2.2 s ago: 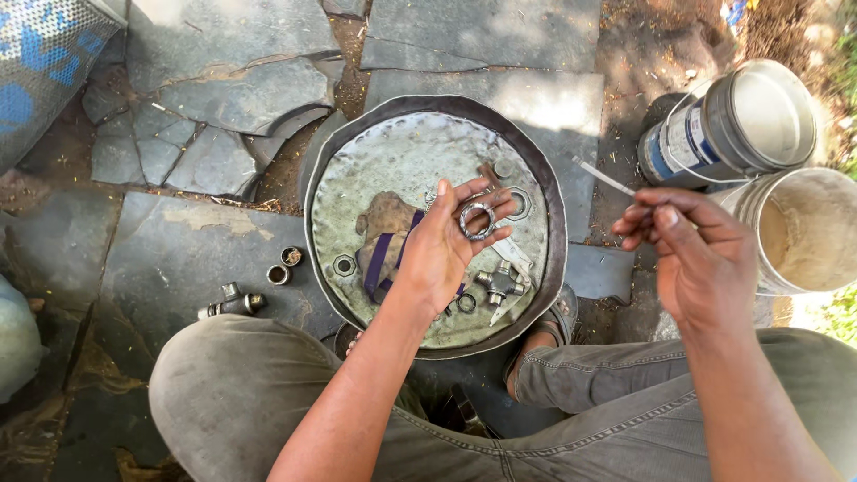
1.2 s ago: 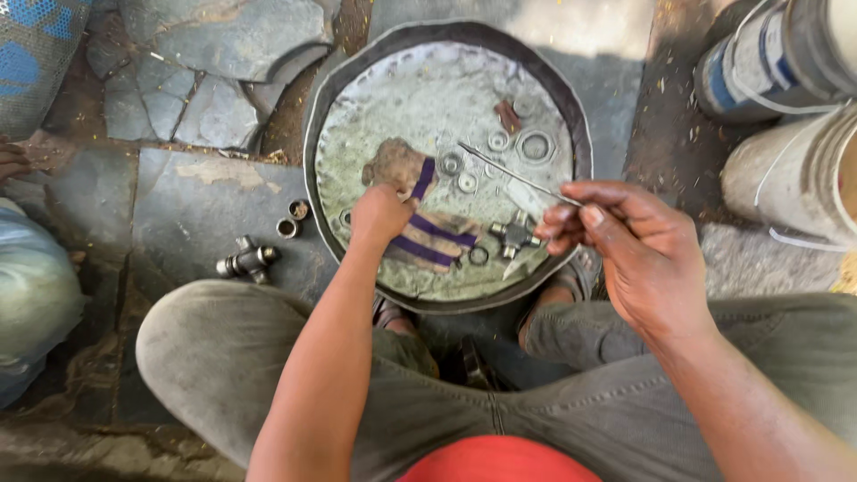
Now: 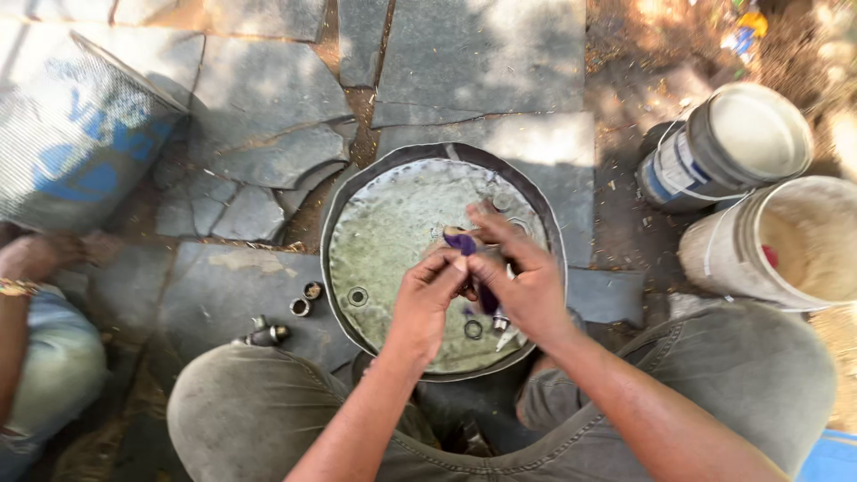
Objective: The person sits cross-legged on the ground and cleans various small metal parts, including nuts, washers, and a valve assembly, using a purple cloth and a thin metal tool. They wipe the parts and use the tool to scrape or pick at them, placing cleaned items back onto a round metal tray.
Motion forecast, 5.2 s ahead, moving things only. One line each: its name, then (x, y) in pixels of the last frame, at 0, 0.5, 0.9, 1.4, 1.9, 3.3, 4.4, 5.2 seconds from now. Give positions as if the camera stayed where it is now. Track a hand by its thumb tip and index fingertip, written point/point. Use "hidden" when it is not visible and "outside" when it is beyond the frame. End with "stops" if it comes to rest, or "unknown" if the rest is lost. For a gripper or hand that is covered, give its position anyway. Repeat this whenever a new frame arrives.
metal bearing ring: hidden hidden hidden hidden hidden (484, 293) (496, 275) (468, 266)
thin metal pick tool: hidden hidden (468, 228) (455, 256) (572, 213) (465, 431) (523, 267) (566, 227)
purple and gray striped cloth: (463, 257) (510, 300) (442, 244) (403, 229) (443, 244) (409, 320) (401, 346) (396, 333)
left hand: (462, 265)/(473, 263) (508, 334)/(519, 317) (447, 265)/(448, 249) (393, 233)/(400, 219) (450, 264)/(436, 264) (476, 260)/(507, 270) (458, 269)/(487, 261) (454, 275)/(469, 277)
right hand: (476, 262)/(476, 221) (505, 252)/(493, 221) (517, 263)/(487, 251) (496, 281)/(464, 269) (601, 224)/(599, 213) (467, 414)/(431, 397) (502, 270)/(499, 254) (607, 220)/(575, 219)

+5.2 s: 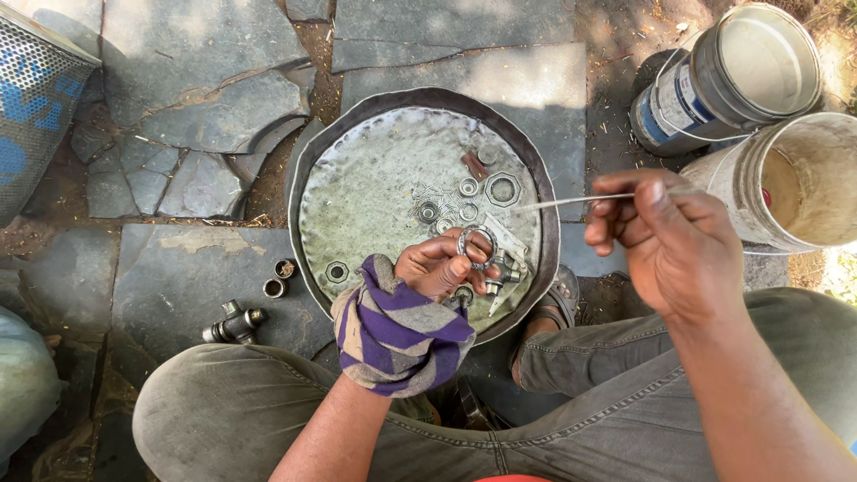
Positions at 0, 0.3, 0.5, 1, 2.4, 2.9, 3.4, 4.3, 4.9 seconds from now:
metal bearing ring: (477, 246) (470, 245) (477, 251) (471, 244) (467, 244) (462, 243) (456, 239) (453, 237) (459, 248)
thin metal pick tool: (596, 198) (560, 246) (522, 260) (517, 261) (529, 258) (540, 233) (530, 248) (526, 249) (490, 295)
purple and gray striped cloth: (400, 331) (400, 332) (396, 334) (390, 332) (386, 334) (387, 333) stops
left hand: (462, 259)/(478, 259) (451, 258)/(469, 257) (463, 265)/(477, 261) (467, 270)/(474, 257) (464, 269)/(469, 258) (448, 255)/(462, 253) (441, 249)/(455, 251) (443, 257)/(450, 248) (472, 251)/(465, 260)
right hand: (649, 189)/(607, 188) (564, 257)/(555, 243) (538, 271)/(525, 248) (532, 275)/(526, 254) (527, 266)/(524, 251) (559, 243)/(555, 229) (549, 256)/(541, 241) (545, 259)/(538, 246) (507, 300)/(492, 285)

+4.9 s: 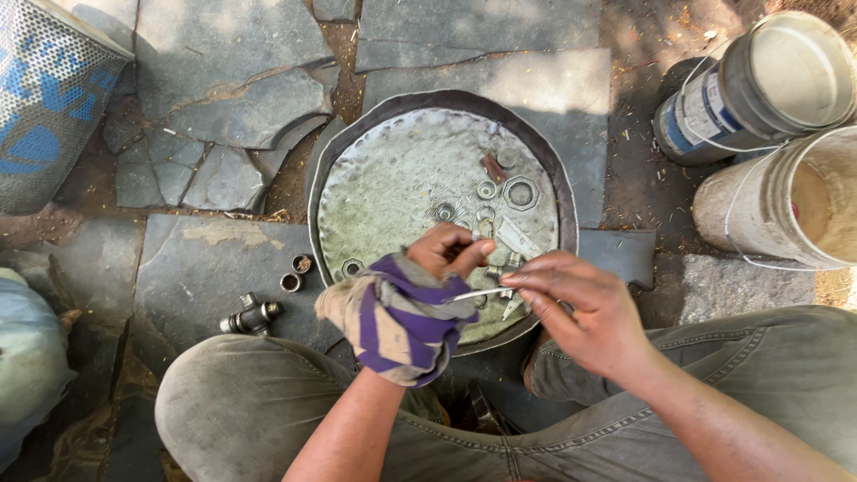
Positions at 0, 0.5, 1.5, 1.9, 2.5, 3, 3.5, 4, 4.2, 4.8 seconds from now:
metal bearing ring: (475, 242) (489, 232) (476, 222) (474, 223) (521, 257) (493, 248) (473, 233) (469, 226) (472, 223) (472, 219)
thin metal pick tool: (506, 289) (478, 306) (505, 288) (520, 263) (542, 229) (559, 232) (540, 241) (534, 244) (535, 245) (533, 253)
purple and gray striped cloth: (399, 319) (407, 317) (400, 314) (409, 318) (428, 331) (420, 325) stops
left hand: (489, 245)/(481, 254) (496, 246)/(482, 251) (481, 233)/(473, 242) (475, 233)/(476, 237) (517, 281)/(517, 270) (473, 239)/(488, 255) (452, 223)/(470, 242) (448, 223)/(467, 232) (452, 225)/(471, 232) (452, 224)/(474, 228)
right hand: (523, 295)/(509, 280) (504, 318)/(487, 305) (532, 296)/(519, 284) (562, 257)/(557, 244) (536, 255)/(528, 238) (562, 243)/(552, 225) (557, 248)/(542, 234) (556, 254)/(539, 240) (554, 256)/(537, 241) (544, 264)/(531, 249)

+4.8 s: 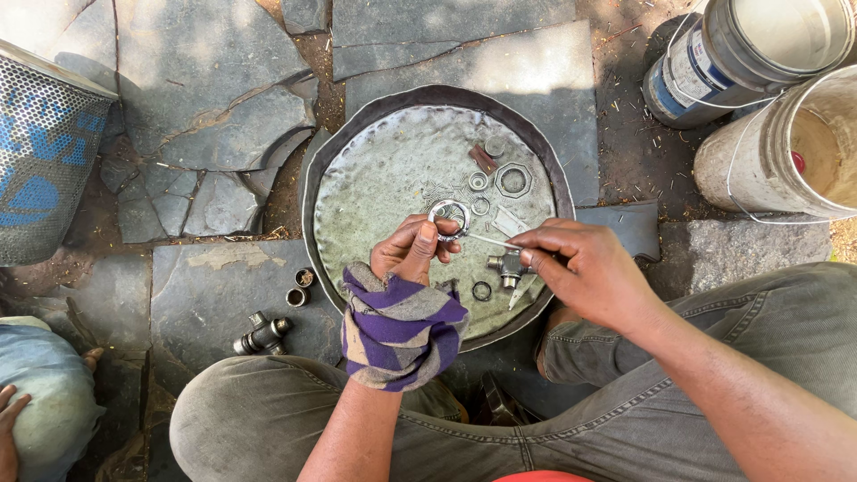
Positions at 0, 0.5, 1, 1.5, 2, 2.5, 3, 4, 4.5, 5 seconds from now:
metal bearing ring: (449, 220) (442, 218) (447, 227) (443, 221) (458, 241) (455, 250) (470, 257) (472, 259) (454, 256) (449, 252)
thin metal pick tool: (514, 246) (511, 248) (517, 255) (509, 235) (492, 276) (488, 288) (490, 289) (505, 277) (482, 258) (472, 265)
purple and gray striped cloth: (403, 328) (403, 328) (408, 332) (413, 332) (422, 335) (418, 334) (416, 333) (414, 332) (403, 335) (399, 334)
left hand: (429, 227)/(452, 228) (417, 221)/(443, 223) (418, 228)/(442, 236) (463, 247)/(452, 232) (486, 259)/(468, 255) (485, 260)/(465, 263) (502, 272)/(481, 272) (503, 274)/(480, 275) (487, 268)/(467, 270) (479, 264)/(462, 264)
right hand: (525, 257)/(512, 243) (522, 263)/(506, 253) (524, 266)/(509, 253) (524, 253)/(511, 250) (494, 272)/(490, 272) (510, 256)/(504, 251) (512, 245)/(503, 245) (545, 222)/(544, 221) (627, 168)/(642, 183) (655, 145)/(665, 102)

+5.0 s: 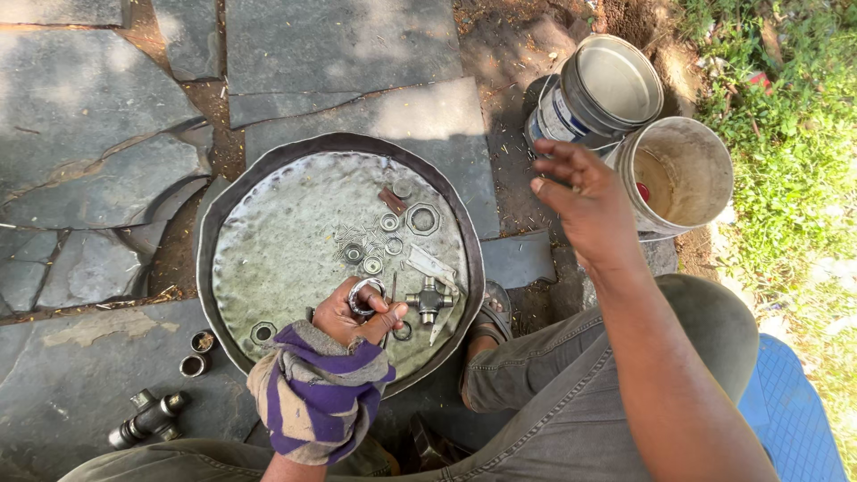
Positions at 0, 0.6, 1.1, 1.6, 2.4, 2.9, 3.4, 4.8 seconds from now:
metal bearing ring: (367, 297) (385, 288) (386, 290) (382, 296) (393, 297) (391, 298) (388, 289) (386, 281)
thin metal pick tool: (391, 308) (408, 285) (408, 289) (413, 303) (450, 284) (452, 263) hidden (459, 264)
purple and gray striped cloth: (320, 392) (330, 376) (336, 383) stops
left hand: (398, 306)/(381, 308) (413, 300)/(393, 303) (417, 302)/(397, 304) (417, 310)/(397, 310) (420, 318)/(405, 311) (422, 321)/(402, 312) (414, 307)/(404, 298) (371, 280)/(384, 257)
right hand: (537, 186)/(540, 150) (408, 369)/(386, 336) (389, 378)/(387, 367) (425, 297)/(418, 291) (474, 234)/(466, 220) (465, 243)/(456, 220) (449, 253)/(434, 238) (448, 272)/(432, 272)

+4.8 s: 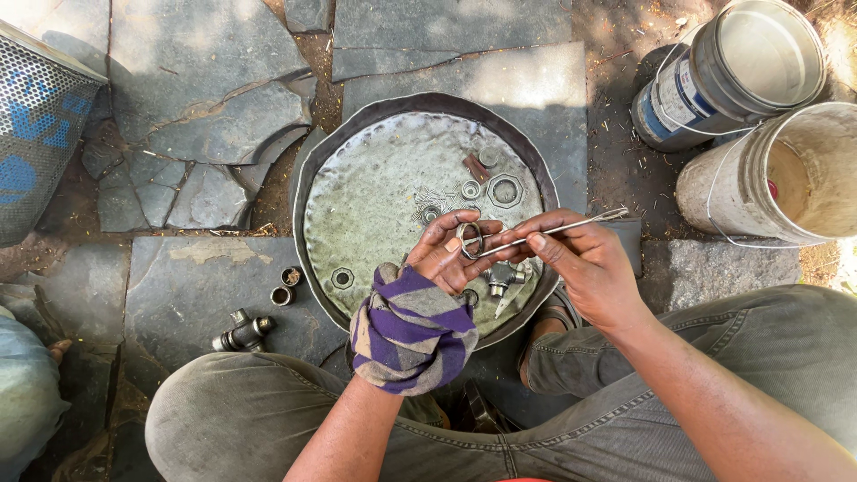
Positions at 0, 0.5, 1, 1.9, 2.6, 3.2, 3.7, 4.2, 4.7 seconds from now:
metal bearing ring: (470, 240) (475, 243) (476, 248) (478, 251) (475, 249) (482, 253) (480, 253) (481, 243) (482, 242)
thin metal pick tool: (552, 232) (555, 233) (557, 233) (560, 230) (559, 234) (560, 232) (558, 233) (575, 214) (573, 221)
left hand: (456, 236)/(471, 216) (462, 243)/(476, 222) (464, 245)/(478, 227) (465, 246)/(484, 232) (452, 235)/(477, 229) (468, 245)/(485, 232) (465, 245)/(485, 233) (458, 236)/(483, 239) (455, 240)/(468, 248)
right hand: (538, 239)/(521, 237) (540, 243)/(523, 237) (543, 241)/(526, 235) (545, 238)/(531, 236) (541, 245)/(527, 243) (544, 242)/(532, 237) (544, 242)/(532, 238) (557, 221)/(542, 214) (551, 231)/(538, 219)

